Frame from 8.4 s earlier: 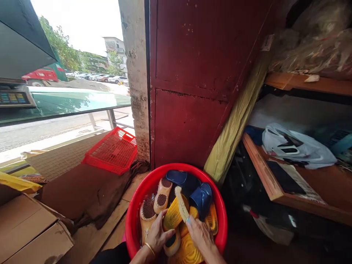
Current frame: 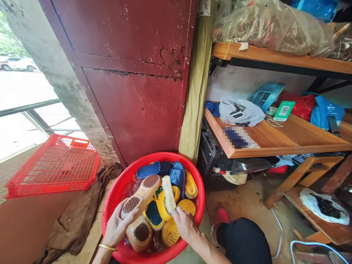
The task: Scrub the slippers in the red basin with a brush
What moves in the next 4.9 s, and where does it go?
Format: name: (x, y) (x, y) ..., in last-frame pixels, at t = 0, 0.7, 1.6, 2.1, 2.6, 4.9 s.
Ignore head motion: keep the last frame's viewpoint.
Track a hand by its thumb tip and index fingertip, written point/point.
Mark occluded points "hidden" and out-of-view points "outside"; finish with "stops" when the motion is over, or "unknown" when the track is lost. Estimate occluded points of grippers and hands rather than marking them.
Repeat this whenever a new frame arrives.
scrub brush with blue handle: (159, 199) (155, 202) (165, 184) (164, 207) (155, 189) (162, 194)
beige slipper with brown sole pads: (141, 197) (148, 197) (151, 198) (147, 192) (147, 198) (150, 196)
left hand: (138, 209)/(132, 200) (147, 213)/(143, 201) (145, 221)/(142, 204) (147, 204)/(141, 196) (143, 197)/(149, 198) (148, 203)/(153, 202)

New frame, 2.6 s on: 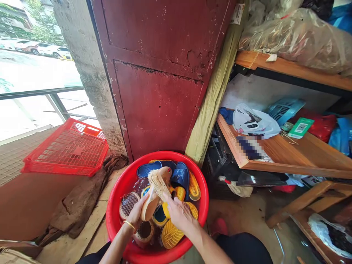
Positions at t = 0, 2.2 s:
scrub brush with blue handle: (161, 187) (168, 194)
left hand: (149, 194)/(154, 195) (153, 200)/(157, 200)
right hand: (173, 205)/(168, 192) (170, 216)/(168, 201)

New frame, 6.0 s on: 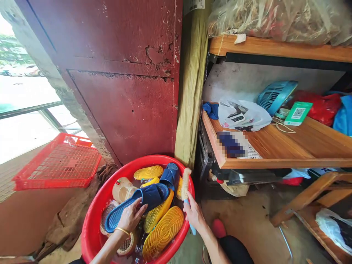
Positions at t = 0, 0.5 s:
scrub brush with blue handle: (186, 191) (151, 190)
blue slide slipper: (137, 205) (130, 212)
left hand: (147, 204)/(144, 202) (146, 208)/(141, 216)
right hand: (184, 203)/(183, 192) (158, 206)/(154, 196)

